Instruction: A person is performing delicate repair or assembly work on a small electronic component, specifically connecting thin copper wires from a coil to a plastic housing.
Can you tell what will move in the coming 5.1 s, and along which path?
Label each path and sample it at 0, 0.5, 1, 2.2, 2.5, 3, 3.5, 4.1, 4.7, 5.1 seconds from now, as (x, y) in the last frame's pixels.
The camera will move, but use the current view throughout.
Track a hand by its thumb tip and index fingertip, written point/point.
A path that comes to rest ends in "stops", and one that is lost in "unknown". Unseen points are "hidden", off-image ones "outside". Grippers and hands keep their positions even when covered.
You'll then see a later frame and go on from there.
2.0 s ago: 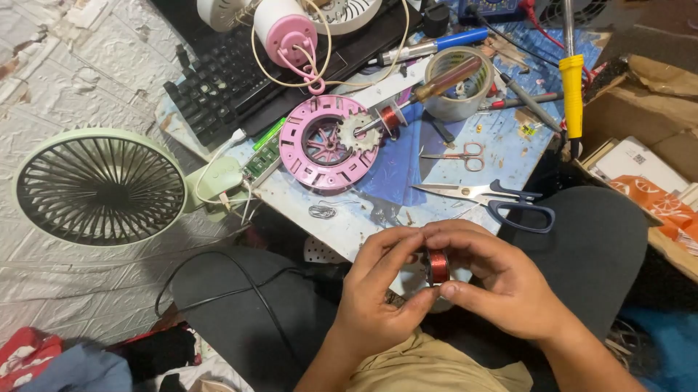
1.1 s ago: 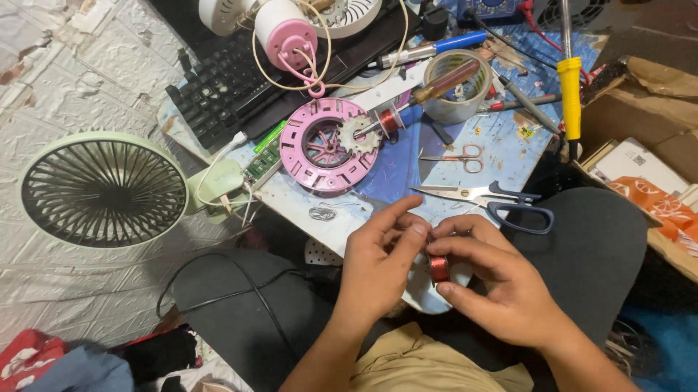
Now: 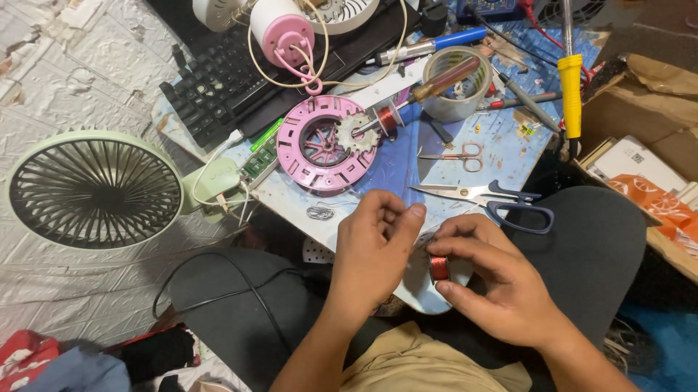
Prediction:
black bobbin with copper coil: (438, 268) (440, 260) (442, 256) (433, 250) (430, 249) (431, 251) (430, 253) (427, 256) (420, 258) (420, 262)
left hand: (420, 207)/(407, 216) (427, 216)/(420, 248) (425, 213)/(419, 241) (422, 211)/(421, 235) (419, 210)/(426, 231) (416, 210)/(422, 226) (411, 208)/(418, 225) (409, 202)/(415, 224) (407, 203)/(417, 230) (405, 244)/(410, 223)
right hand: (440, 280)/(428, 249) (443, 280)/(438, 232) (445, 277)/(451, 219) (446, 280)/(446, 233) (444, 262)/(441, 219) (437, 272)/(439, 221) (435, 271)/(430, 233) (438, 277)/(430, 232) (435, 275)/(429, 231) (437, 277)/(432, 239)

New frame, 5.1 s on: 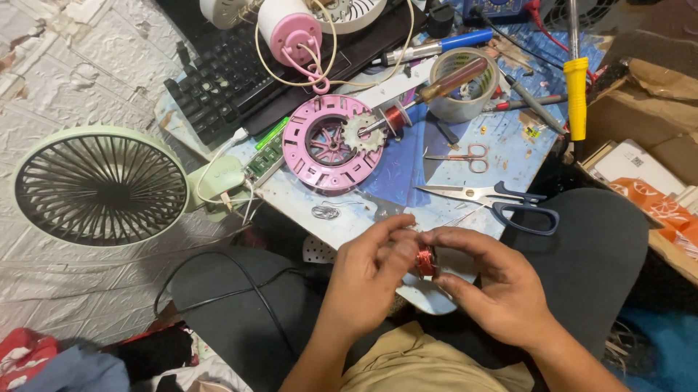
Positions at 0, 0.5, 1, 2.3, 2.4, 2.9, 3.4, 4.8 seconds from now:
black bobbin with copper coil: (425, 261) (419, 260) (432, 258) (430, 270) (424, 269) (402, 266) (384, 264) (377, 242)
left hand: (411, 242)/(414, 222) (425, 279)/(416, 232) (424, 278)/(426, 239) (419, 288)/(423, 250) (411, 288)/(419, 249) (399, 279)/(396, 246) (383, 277)/(379, 249) (377, 249)/(371, 217)
right hand: (442, 276)/(437, 238) (438, 274)/(430, 248) (436, 270)/(431, 228) (444, 256)/(431, 236) (436, 270)/(427, 241) (412, 276)/(411, 244) (399, 248)/(373, 227) (391, 232)/(386, 225)

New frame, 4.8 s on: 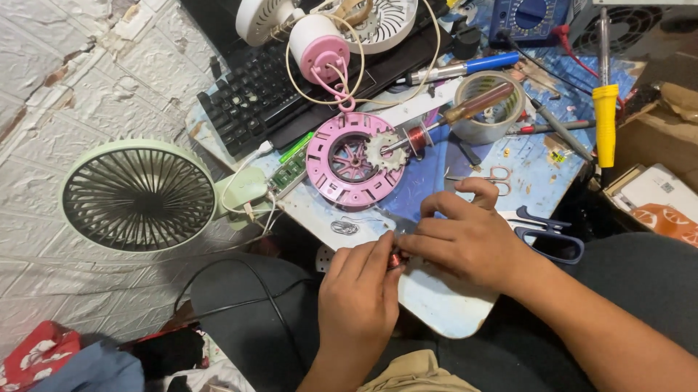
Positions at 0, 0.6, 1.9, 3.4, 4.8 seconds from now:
left hand: (395, 266)/(390, 234) (391, 268)/(389, 252) (376, 273)/(378, 257) (391, 274)/(379, 241) (387, 262)/(391, 249)

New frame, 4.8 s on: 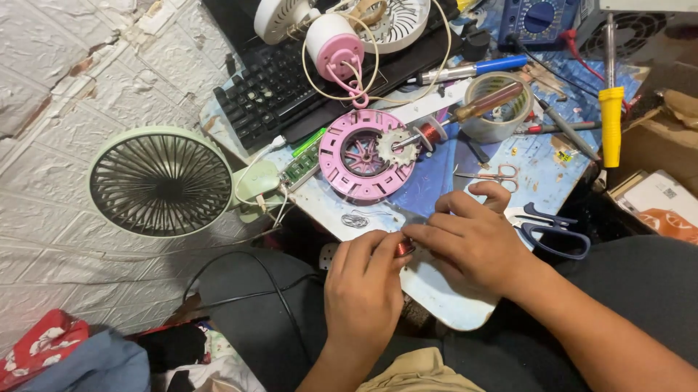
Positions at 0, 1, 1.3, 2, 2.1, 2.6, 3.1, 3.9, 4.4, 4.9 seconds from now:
black bobbin with copper coil: (404, 247) (402, 251) (410, 252) (422, 236) (424, 237) (396, 248) (402, 251) (408, 250) (416, 248) (413, 245)
left hand: (397, 251)/(401, 238) (399, 256)/(400, 236) (414, 259)/(410, 236) (409, 228)/(421, 224) (412, 232)/(421, 222) (413, 241)/(421, 236) (397, 242)/(406, 241) (402, 242)/(412, 241) (403, 244)/(413, 242) (390, 245)/(405, 244)
right hand: (424, 237)/(405, 229) (420, 245)/(413, 236) (425, 241)/(417, 235) (432, 224)/(427, 228) (438, 226)/(429, 229) (454, 219)/(439, 214) (507, 179)/(500, 158) (430, 279)/(418, 197) (437, 236)/(434, 240) (443, 232)/(437, 237)

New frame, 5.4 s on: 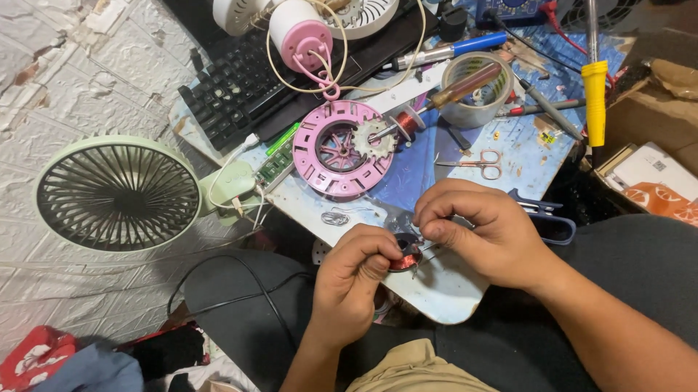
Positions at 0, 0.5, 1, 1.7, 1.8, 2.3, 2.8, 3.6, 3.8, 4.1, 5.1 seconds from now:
black bobbin with copper coil: (405, 253) (415, 262) (404, 251) (417, 259) (410, 252) (391, 238) (395, 249) (389, 255) (390, 263) (395, 265) (391, 239)
left hand: (384, 253)/(398, 257) (399, 256)/(415, 263) (389, 246)/(405, 246) (408, 256)/(419, 252) (399, 249)/(407, 245) (370, 236)/(381, 232) (369, 241)/(387, 240) (391, 261)/(397, 246) (400, 269)/(409, 260) (402, 276)/(416, 266) (407, 246)/(389, 199)
right hand: (425, 225)/(424, 235) (424, 235)/(425, 245) (431, 241)/(423, 247) (414, 231)/(413, 239) (418, 233)/(415, 237) (418, 241)/(413, 240) (416, 240)/(414, 242) (420, 251)/(422, 257) (423, 249)/(426, 252) (423, 247)/(426, 251) (412, 225)/(413, 223)

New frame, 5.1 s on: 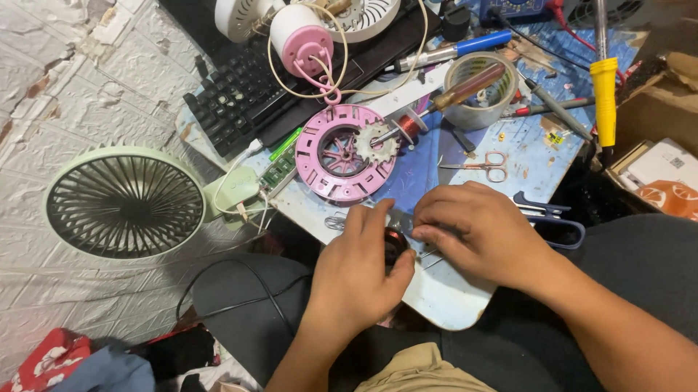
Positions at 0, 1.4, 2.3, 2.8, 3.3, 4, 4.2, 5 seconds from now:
white spool of copper wire: (410, 125) (410, 125) (410, 125) (410, 125) (415, 123) (427, 117) (428, 131) (418, 133)
left hand: (410, 253)/(392, 205) (362, 233)/(369, 212) (380, 167)/(378, 154) (411, 156)/(400, 108) (407, 132)/(411, 114) (409, 119)/(426, 107) (408, 131)/(426, 119) (419, 152)/(408, 118)
right hand: (415, 232)/(416, 229) (439, 204)/(434, 199) (489, 150)/(488, 151) (468, 134)/(466, 127) (467, 142)/(463, 134) (447, 148)/(455, 103) (438, 148)/(439, 106) (426, 152)/(431, 139)

